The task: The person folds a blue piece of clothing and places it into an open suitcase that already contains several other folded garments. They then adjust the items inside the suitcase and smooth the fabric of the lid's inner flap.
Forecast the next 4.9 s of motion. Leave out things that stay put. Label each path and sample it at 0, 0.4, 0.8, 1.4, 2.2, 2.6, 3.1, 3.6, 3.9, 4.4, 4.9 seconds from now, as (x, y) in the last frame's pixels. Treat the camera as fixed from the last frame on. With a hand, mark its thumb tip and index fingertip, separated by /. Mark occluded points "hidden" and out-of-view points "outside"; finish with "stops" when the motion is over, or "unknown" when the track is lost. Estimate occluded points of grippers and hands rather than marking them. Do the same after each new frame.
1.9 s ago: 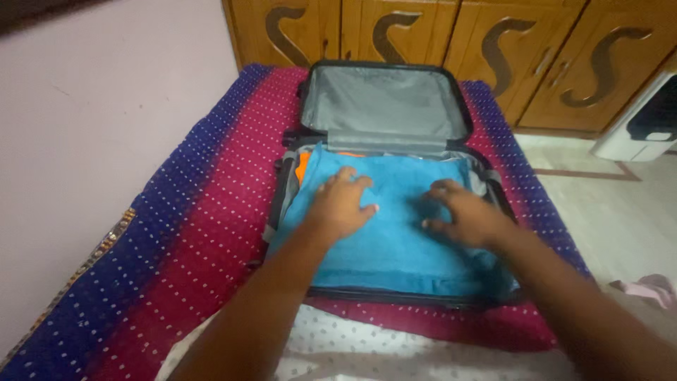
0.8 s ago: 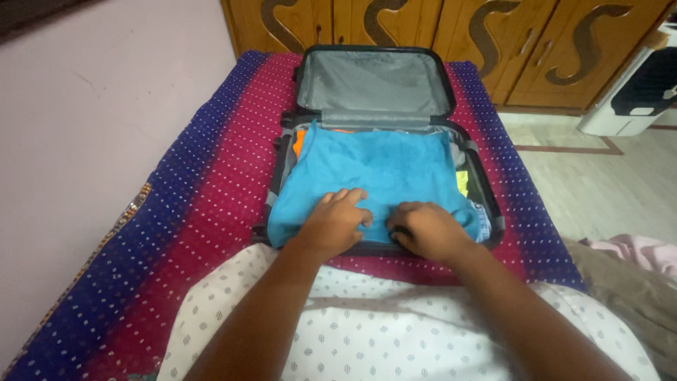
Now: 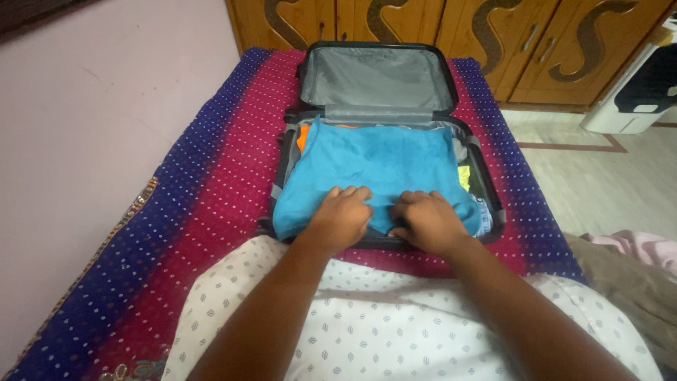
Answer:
blue towel: (378, 178) (382, 175) (383, 171) (378, 175) (381, 172) (377, 165) (384, 192) (386, 197) (380, 192) (379, 199) (377, 198)
left hand: (366, 219)/(368, 219) (365, 221)/(372, 208) (321, 198)/(328, 188) (285, 209)/(292, 200) (292, 223)/(296, 201) (291, 180)/(292, 177) (293, 173)/(296, 175) (288, 163)/(294, 163) (286, 153)/(288, 158) (295, 154)/(291, 156) (296, 153)/(289, 156)
right hand: (393, 237)/(395, 221) (408, 217)/(403, 207) (472, 199)/(458, 184) (484, 196)/(468, 187) (480, 187)/(473, 184) (477, 183)/(470, 194) (479, 179)/(470, 190) (491, 168)/(480, 174) (479, 165)/(476, 172) (466, 168)/(474, 167) (465, 166)/(469, 162)

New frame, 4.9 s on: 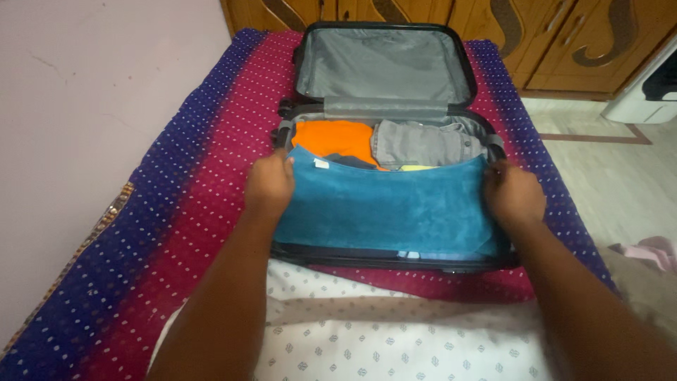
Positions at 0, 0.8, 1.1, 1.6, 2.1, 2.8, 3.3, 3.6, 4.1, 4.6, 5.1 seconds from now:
blue towel: (385, 210) (384, 212) (384, 216) (386, 216) (386, 216) (383, 214) (385, 215) (387, 213) (386, 217) (384, 215) (387, 223)
left hand: (291, 159)/(284, 162) (274, 173)/(283, 159) (292, 188)/(295, 176) (291, 167)/(287, 153) (308, 209)/(288, 192) (271, 237)/(274, 211) (279, 203)/(285, 189) (290, 198)/(288, 180) (296, 183)/(296, 177) (290, 206)/(280, 190) (293, 199)/(274, 198)
right hand: (488, 173)/(493, 168) (488, 179)/(488, 176) (472, 190)/(475, 192) (483, 187)/(490, 179) (469, 220)/(480, 205) (496, 247)/(490, 220) (506, 242)/(492, 230) (507, 244)/(494, 224) (500, 239)/(487, 211) (504, 244)/(493, 209) (486, 217)/(506, 205)

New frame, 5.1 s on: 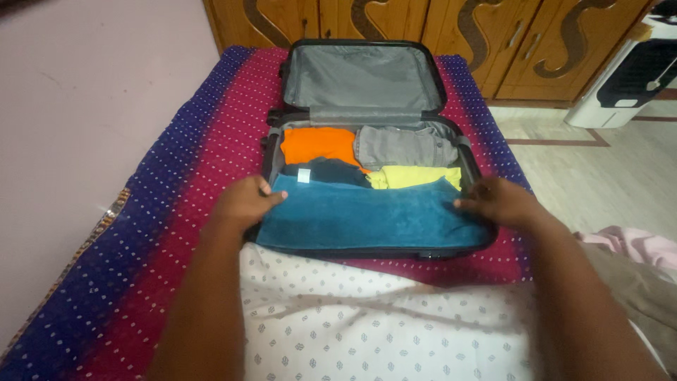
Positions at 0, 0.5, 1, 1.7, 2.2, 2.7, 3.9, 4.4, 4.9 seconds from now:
blue towel: (370, 217) (370, 219) (376, 213) (369, 214) (371, 215) (373, 201) (376, 218) stops
left hand: (284, 197)/(266, 198) (281, 199)/(276, 176) (277, 171)/(281, 166) (288, 231)/(274, 212) (272, 254)/(271, 216) (275, 190)/(277, 175) (271, 217)/(275, 209) (272, 181)/(280, 182) (273, 184)/(276, 188)
right hand: (457, 209)/(475, 197) (455, 194)/(457, 182) (473, 174)/(469, 172) (468, 216)/(478, 203) (473, 248)/(475, 213) (485, 210)/(471, 202) (489, 232)/(484, 227) (489, 200)/(482, 205) (477, 194)/(478, 192)

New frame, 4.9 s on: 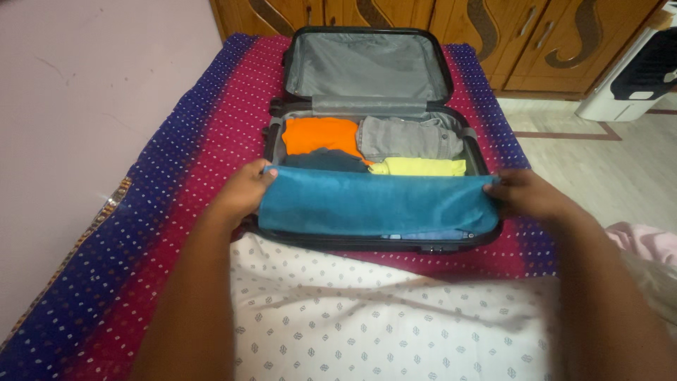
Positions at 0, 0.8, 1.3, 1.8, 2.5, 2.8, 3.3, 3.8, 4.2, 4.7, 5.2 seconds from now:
blue towel: (379, 205) (375, 205) (377, 207) (382, 210) (376, 211) (376, 211) (373, 210) (374, 212) (374, 211) (365, 207) (351, 205)
left hand: (273, 172)/(276, 176) (275, 172)/(266, 171) (278, 175)/(267, 171) (320, 178)/(306, 153) (354, 214)/(350, 186) (351, 212)/(347, 187) (347, 206)/(341, 182) (364, 194)/(359, 168) (437, 210)/(424, 191) (408, 175)/(418, 188) (400, 193)/(397, 185)
right hand: (486, 185)/(487, 183) (475, 228)/(488, 176) (488, 222)/(479, 192) (455, 197)/(461, 156) (426, 229)/(444, 185) (457, 203)/(483, 190) (468, 218)/(489, 214) (466, 220)/(486, 215) (466, 215)/(479, 215) (423, 200)/(428, 181) (429, 184)/(428, 172)

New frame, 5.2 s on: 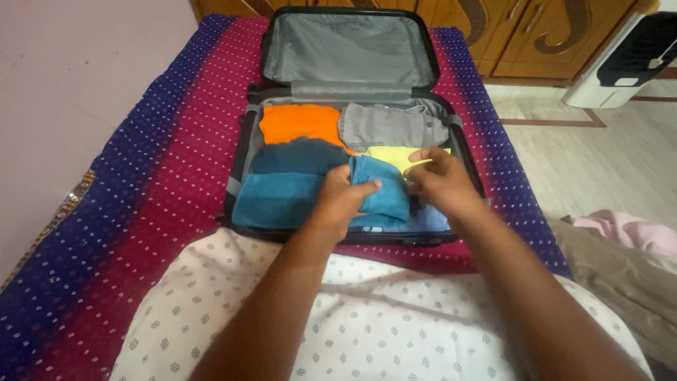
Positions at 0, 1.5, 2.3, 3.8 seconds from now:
blue towel: (328, 197) (307, 202) (300, 202) (318, 161)
left hand: (380, 183)/(377, 175) (294, 202)/(283, 194) (270, 185)/(251, 171) (291, 152)/(294, 128)
right hand: (409, 174)/(409, 161) (348, 208)/(353, 196) (341, 204)/(353, 187) (339, 209)/(344, 161)

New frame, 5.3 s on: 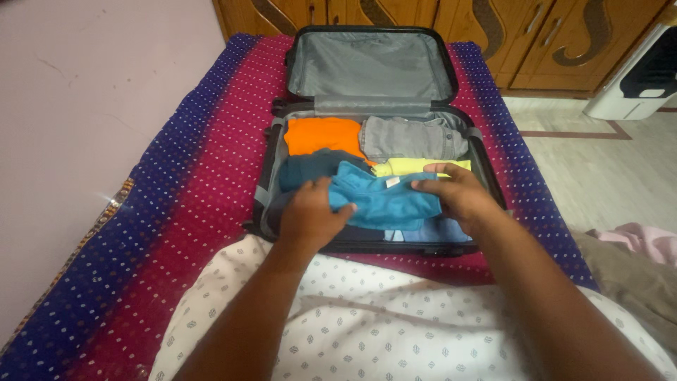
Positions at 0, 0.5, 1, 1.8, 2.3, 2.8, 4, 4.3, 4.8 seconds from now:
blue towel: (381, 199) (373, 202) (365, 202) (361, 201) (358, 201) (360, 200) (376, 207) (391, 203) (407, 209)
left hand: (353, 207)/(329, 177) (340, 203)/(337, 177) (332, 195)/(329, 181) (308, 196)/(306, 181) (322, 221)/(310, 179) (358, 224)/(342, 189) (363, 197)/(363, 172) (380, 213)/(388, 191) (390, 229)/(394, 199)
right hand: (414, 187)/(424, 170) (404, 201)/(418, 170) (395, 227)/(390, 188) (395, 226)/(387, 209) (385, 226)/(385, 200) (370, 220)/(382, 188) (395, 190)/(393, 165) (392, 194)/(400, 177) (416, 213)/(432, 182)

